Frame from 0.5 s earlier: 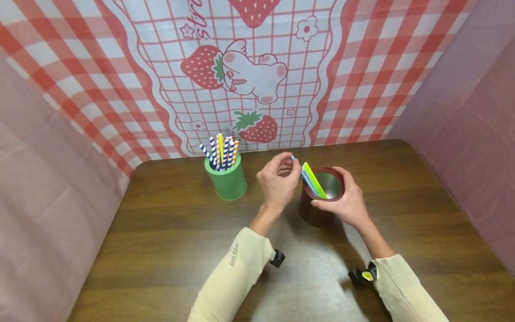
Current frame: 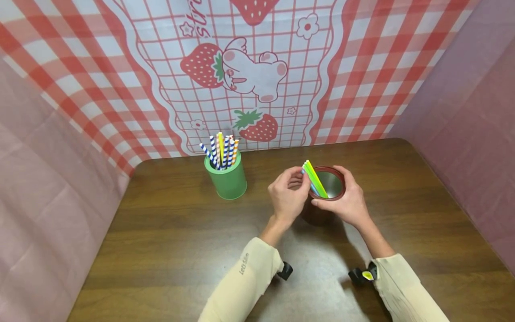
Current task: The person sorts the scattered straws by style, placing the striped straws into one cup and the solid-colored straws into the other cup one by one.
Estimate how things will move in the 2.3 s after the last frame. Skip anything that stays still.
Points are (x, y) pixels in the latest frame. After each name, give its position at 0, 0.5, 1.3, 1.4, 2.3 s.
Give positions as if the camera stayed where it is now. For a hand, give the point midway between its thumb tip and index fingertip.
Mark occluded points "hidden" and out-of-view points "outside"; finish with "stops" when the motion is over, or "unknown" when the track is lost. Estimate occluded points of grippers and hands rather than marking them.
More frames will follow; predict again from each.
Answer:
left hand: (308, 172) (305, 172) (241, 167) (231, 168) (200, 178)
right hand: (329, 183) (328, 183) (328, 181) (327, 180) (326, 170)

